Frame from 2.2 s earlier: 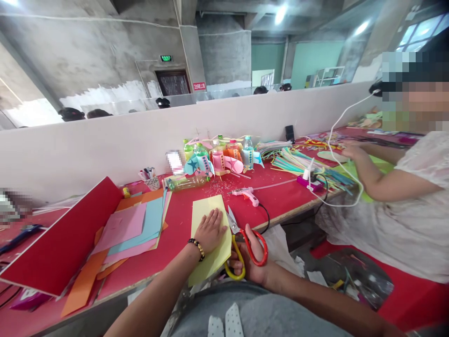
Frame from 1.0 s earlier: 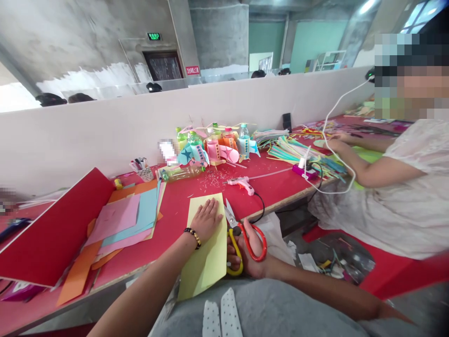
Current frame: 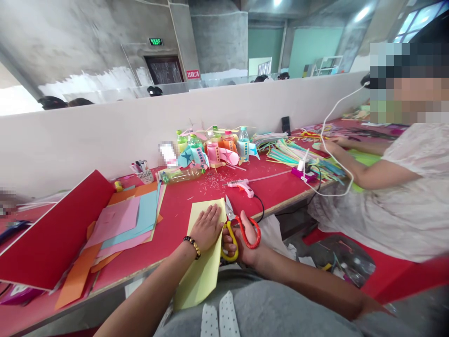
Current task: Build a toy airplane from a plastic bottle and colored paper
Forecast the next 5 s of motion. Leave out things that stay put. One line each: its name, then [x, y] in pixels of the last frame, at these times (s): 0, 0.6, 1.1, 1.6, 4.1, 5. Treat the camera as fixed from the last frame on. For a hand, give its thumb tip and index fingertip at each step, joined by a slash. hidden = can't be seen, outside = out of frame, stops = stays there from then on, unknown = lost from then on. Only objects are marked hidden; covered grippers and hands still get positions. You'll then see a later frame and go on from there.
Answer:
scissors with red and yellow handles: [236, 228] [236, 224] [238, 227] [238, 228] [275, 187] [275, 187]
large yellow paper sheet: [202, 256] [201, 255] [203, 256] [205, 258] [185, 227] [185, 227]
left hand: [221, 223]/[221, 208] [220, 223]/[220, 209] [224, 215]/[224, 202] [224, 218]/[224, 205] [186, 189]/[185, 184] [163, 158]/[162, 158]
right hand: [245, 214]/[228, 231] [241, 211]/[231, 228] [244, 213]/[231, 232] [242, 213]/[232, 231] [155, 200]/[162, 208] [180, 213]/[183, 214]

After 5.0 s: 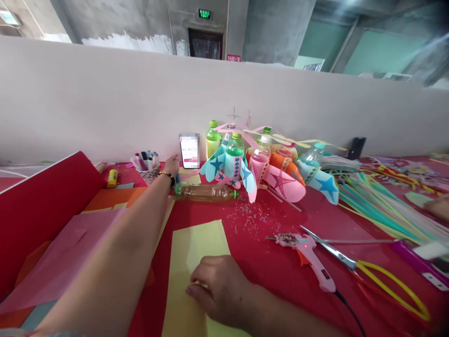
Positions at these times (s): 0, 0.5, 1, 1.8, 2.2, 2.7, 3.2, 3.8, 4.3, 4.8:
black smartphone: [189, 151] [186, 146] [182, 140] [220, 224] [219, 225] [218, 226] [216, 225] [214, 222] [213, 219] [215, 224]
right hand: [187, 292]/[192, 290] [183, 291]/[191, 288] [196, 261]/[195, 251] [237, 225]/[232, 199] [238, 227]/[234, 204] [239, 226]/[234, 206] [242, 223]/[235, 205] [242, 223]/[234, 204] [235, 228]/[231, 204] [237, 224]/[232, 204]

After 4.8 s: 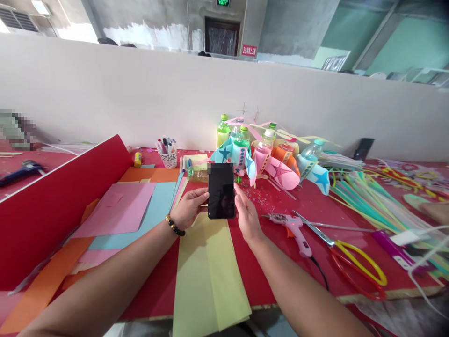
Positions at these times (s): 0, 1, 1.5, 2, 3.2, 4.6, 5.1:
black smartphone: [221, 191] [222, 191] [222, 191] [221, 193] [223, 191] [203, 142] [204, 142]
left hand: [213, 193]/[217, 190] [211, 193]/[215, 190] [211, 194]/[216, 190] [212, 195]/[216, 192] [212, 194]/[216, 191] [198, 140]/[199, 141] unknown
right hand: [238, 196]/[235, 183] [241, 195]/[239, 181] [241, 194]/[237, 181] [242, 194]/[234, 184] [242, 194]/[234, 183] [219, 206]/[215, 197] [218, 204]/[214, 197]

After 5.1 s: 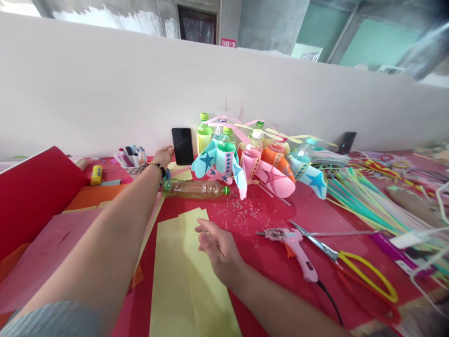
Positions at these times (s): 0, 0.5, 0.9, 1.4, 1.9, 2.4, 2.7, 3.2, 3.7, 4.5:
narrow yellow paper strip: [203, 271] [203, 271] [203, 271] [203, 271] [203, 271] [203, 271] [207, 272] [215, 264] [214, 255] [216, 249]
right hand: [200, 235]/[197, 221] [217, 218]/[208, 213] [215, 220]/[209, 213] [209, 227]/[209, 217] [210, 228]/[210, 216] [210, 230]/[210, 218] [205, 243]/[208, 225] [218, 233]/[215, 220] [229, 224]/[224, 205] [223, 224]/[229, 228]

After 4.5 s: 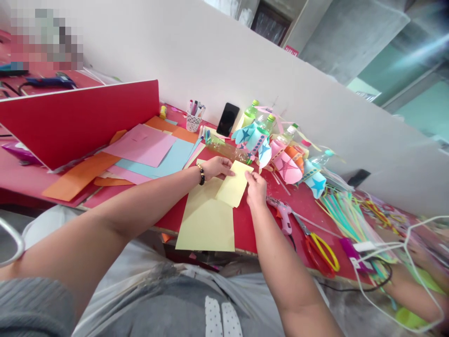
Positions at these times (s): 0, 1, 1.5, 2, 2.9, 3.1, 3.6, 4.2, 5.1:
narrow yellow paper strip: [235, 184] [235, 184] [235, 184] [230, 171] [227, 167] [227, 167] [232, 185] [234, 188] [231, 198]
left hand: [238, 176]/[233, 169] [237, 176]/[232, 169] [236, 176]/[232, 169] [232, 163]/[224, 158] [229, 159]/[220, 154] [229, 160]/[220, 154] [236, 176]/[231, 168] [238, 180]/[234, 171] [238, 189]/[238, 181]
right hand: [246, 171]/[246, 178] [245, 172]/[247, 179] [245, 172]/[247, 179] [232, 176]/[233, 184] [228, 181]/[233, 188] [229, 179]/[232, 185] [249, 170]/[246, 173] [248, 171]/[247, 172] [245, 174]/[244, 177]

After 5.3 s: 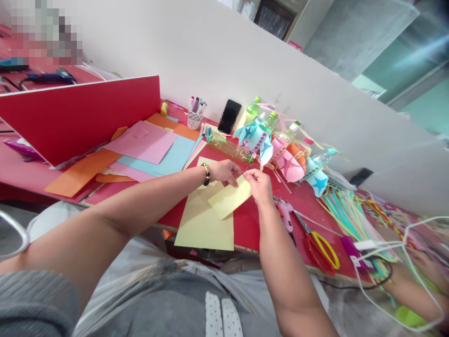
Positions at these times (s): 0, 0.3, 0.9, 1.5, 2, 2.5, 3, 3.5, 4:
narrow yellow paper strip: [231, 197] [230, 189] [236, 170] [236, 162] [236, 162] [237, 162] [238, 160] stops
left hand: [238, 188]/[238, 180] [237, 181]/[236, 172] [239, 163]/[231, 161] [237, 167]/[228, 161] [238, 167]/[228, 160] [238, 166]/[228, 160] [237, 174]/[235, 167] [237, 171]/[235, 165] [240, 169]/[236, 165]

